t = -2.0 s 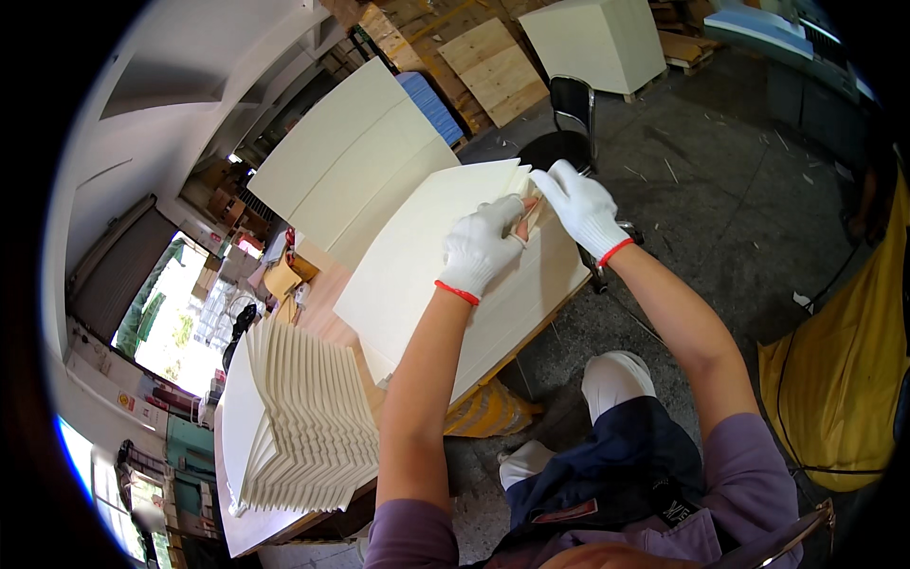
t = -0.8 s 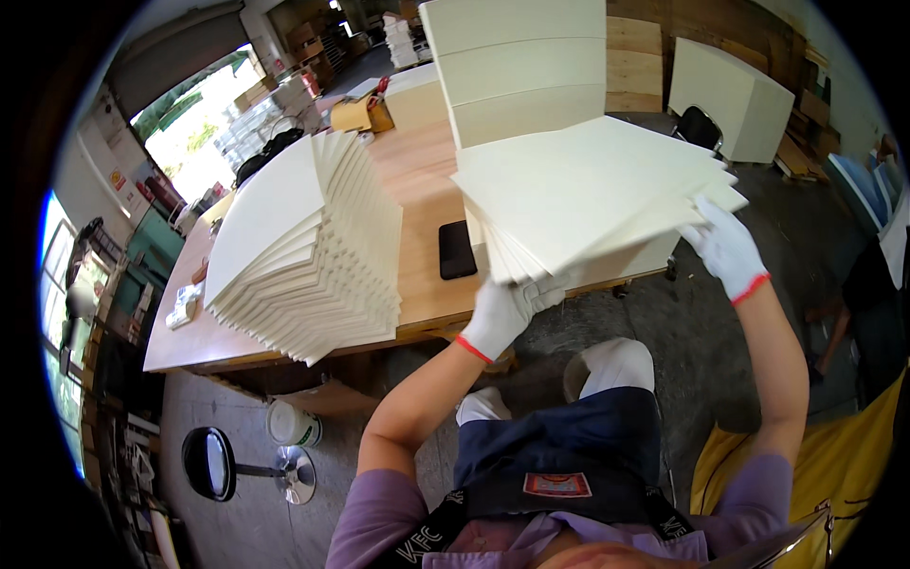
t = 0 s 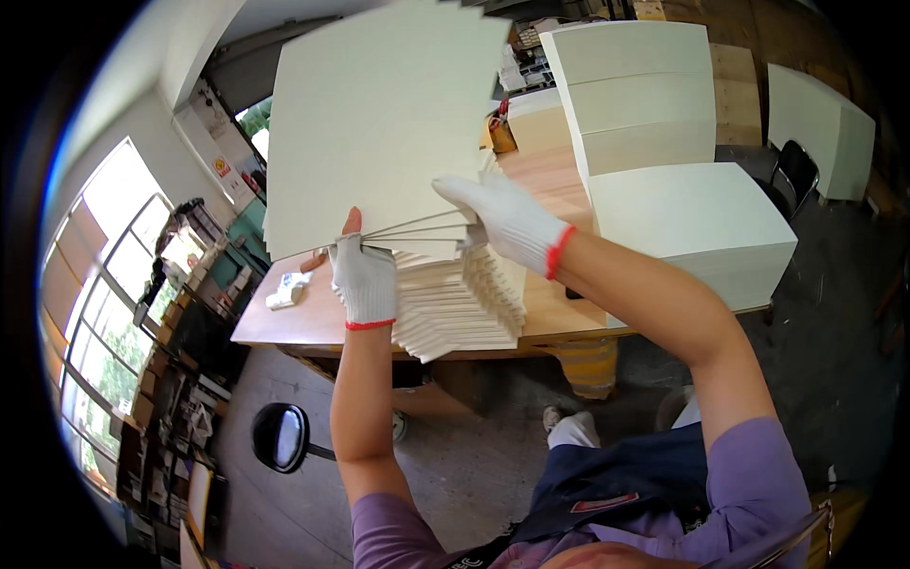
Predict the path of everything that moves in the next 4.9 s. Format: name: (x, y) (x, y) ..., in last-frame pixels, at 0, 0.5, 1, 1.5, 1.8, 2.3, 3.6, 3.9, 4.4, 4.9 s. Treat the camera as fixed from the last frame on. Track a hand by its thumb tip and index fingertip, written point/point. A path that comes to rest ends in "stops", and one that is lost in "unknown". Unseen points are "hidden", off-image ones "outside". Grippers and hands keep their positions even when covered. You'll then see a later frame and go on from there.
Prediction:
fanned batch of cream paper sheets: (384, 125) (408, 198) (413, 199) (404, 197) stops
left hand: (357, 216)/(355, 202) (382, 224)/(381, 218) (361, 259)/(379, 246) (723, 240)/(733, 218) (744, 223)/(745, 219) (753, 230)/(756, 217) (758, 221)/(763, 213) (759, 234)/(759, 218) (760, 233)/(758, 221) (757, 220)/(767, 197)
right hand: (451, 180)/(443, 191) (445, 183)/(441, 193) (508, 235)/(495, 246) (800, 216)/(802, 234) (773, 228)/(790, 237) (787, 201)/(779, 225) (787, 205)/(783, 225) (787, 206)/(782, 225) stops

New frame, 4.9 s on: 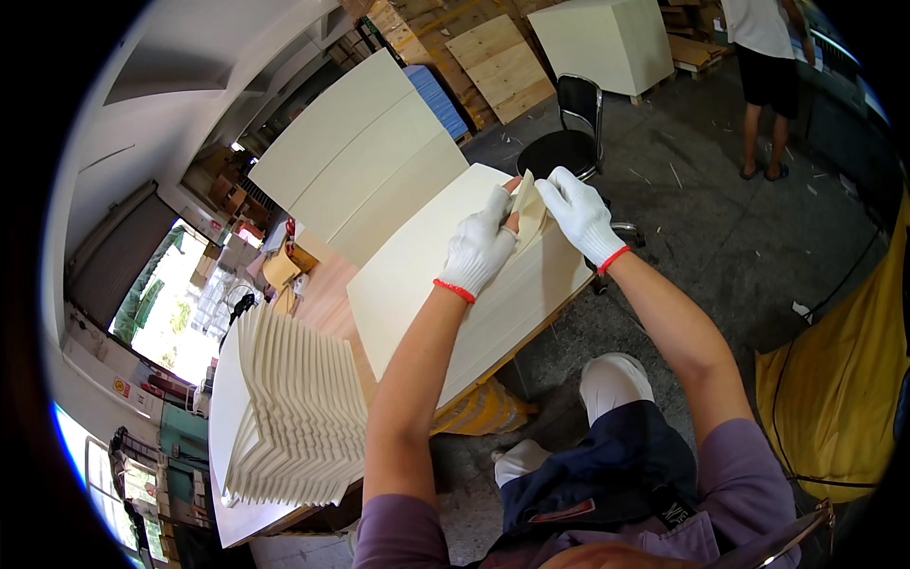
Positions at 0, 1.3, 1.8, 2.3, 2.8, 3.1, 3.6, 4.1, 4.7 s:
left hand: (515, 214)/(516, 181) (519, 221)/(520, 206) (518, 218)/(518, 203) (527, 224)/(523, 203) (526, 225)/(522, 205) (523, 225)/(522, 196) (523, 208)/(516, 184) (534, 231)/(522, 204) (526, 227)/(528, 208)

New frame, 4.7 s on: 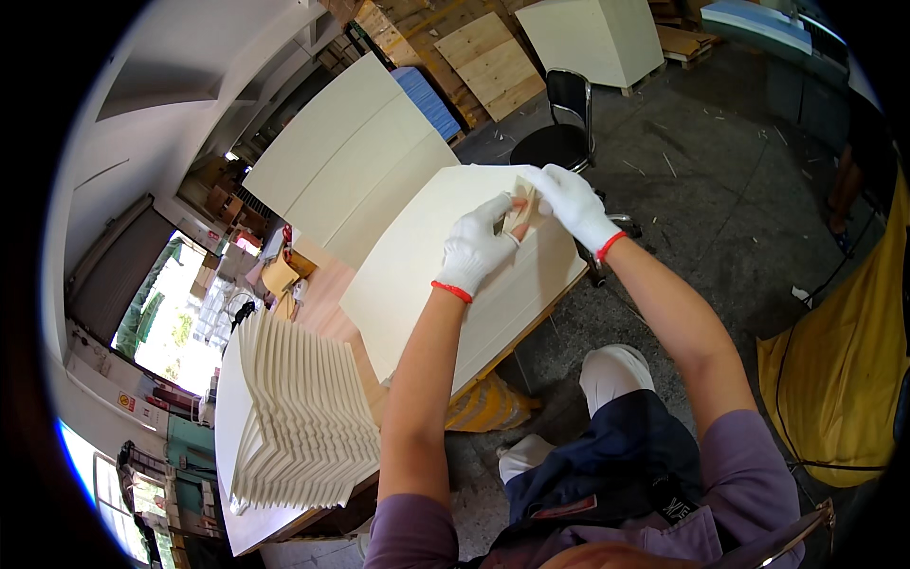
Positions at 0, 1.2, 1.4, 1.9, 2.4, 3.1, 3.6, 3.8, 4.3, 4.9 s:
right hand: (533, 167)/(547, 196) (531, 175)/(546, 195) (533, 176)/(546, 194) (530, 176)/(546, 197) (532, 181)/(548, 198) (533, 177)/(547, 197) (529, 175)/(548, 200) (531, 175)/(547, 200) (550, 189)/(575, 206) (524, 182)/(534, 192)

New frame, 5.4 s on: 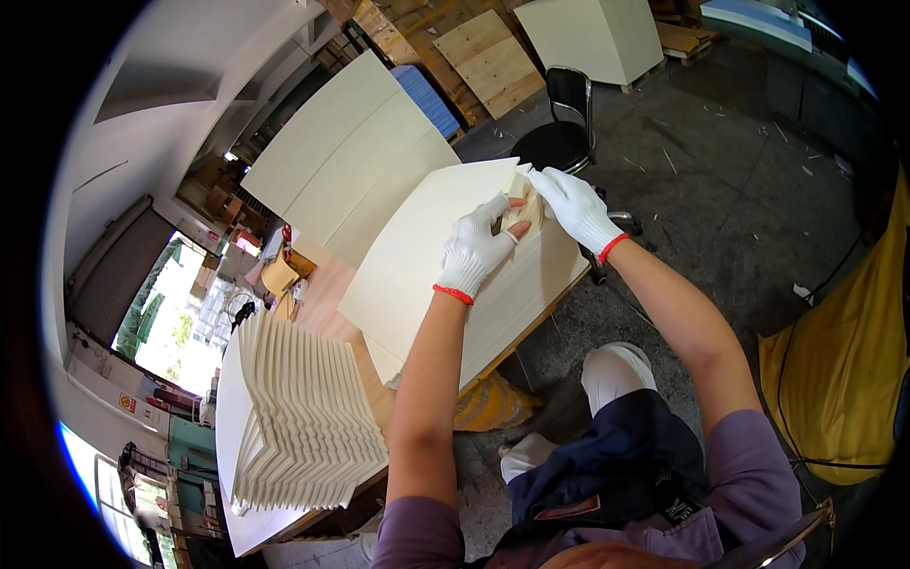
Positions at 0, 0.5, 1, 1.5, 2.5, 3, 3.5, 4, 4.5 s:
fanned batch of cream paper sheets: (415, 260) (414, 261) (415, 260) (416, 261) (415, 258) (443, 251) (493, 323) (153, 406) (221, 411)
left hand: (527, 224)/(518, 205) (519, 218)/(517, 200) (524, 224)/(522, 201) (515, 215)/(522, 198) (514, 221)/(501, 186) (460, 353)/(480, 336) (456, 414)/(452, 388) (213, 470)/(200, 456) (225, 432)/(231, 422)
right hand: (536, 172)/(545, 193) (534, 173)/(547, 195) (534, 174)/(548, 195) (533, 174)/(549, 196) (533, 173)/(522, 192) (518, 213)/(519, 217) (638, 223)/(626, 232) (219, 439)/(241, 443) (238, 387)/(255, 405)

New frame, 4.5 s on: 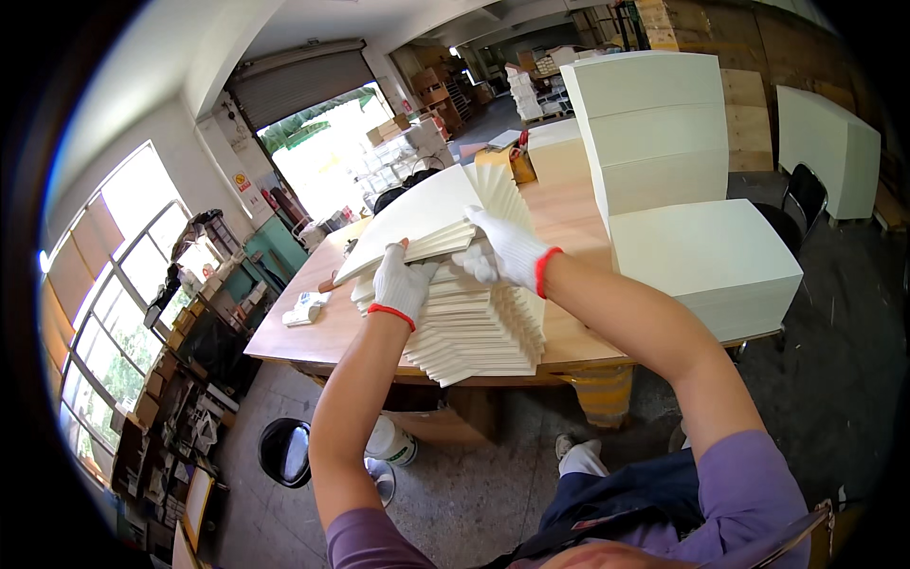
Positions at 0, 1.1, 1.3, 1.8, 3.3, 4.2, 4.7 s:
left hand: (396, 241)/(405, 239) (668, 314)/(676, 287) (744, 255)/(749, 246) (749, 258)/(758, 252) (757, 266)/(758, 252) (760, 272)/(758, 255) (756, 273)/(768, 255)
right hand: (467, 211)/(459, 239) (817, 251)/(807, 260) (776, 261)/(790, 278) (782, 229)/(779, 256) (787, 238)/(782, 255) (786, 239)/(782, 256) (794, 246)/(794, 267)

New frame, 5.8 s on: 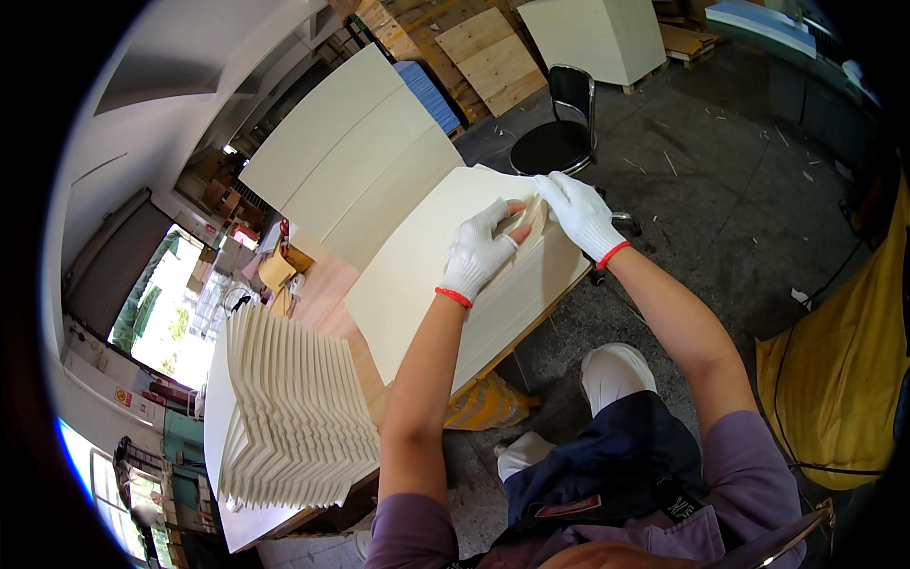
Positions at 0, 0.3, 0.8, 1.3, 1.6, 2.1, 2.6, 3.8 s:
right hand: (541, 177)/(553, 198) (541, 178)/(553, 197) (539, 179)/(555, 200) (541, 179)/(557, 200) (542, 180)/(557, 199) (543, 178)/(559, 198) (547, 215)/(563, 202) (545, 189)/(552, 200)

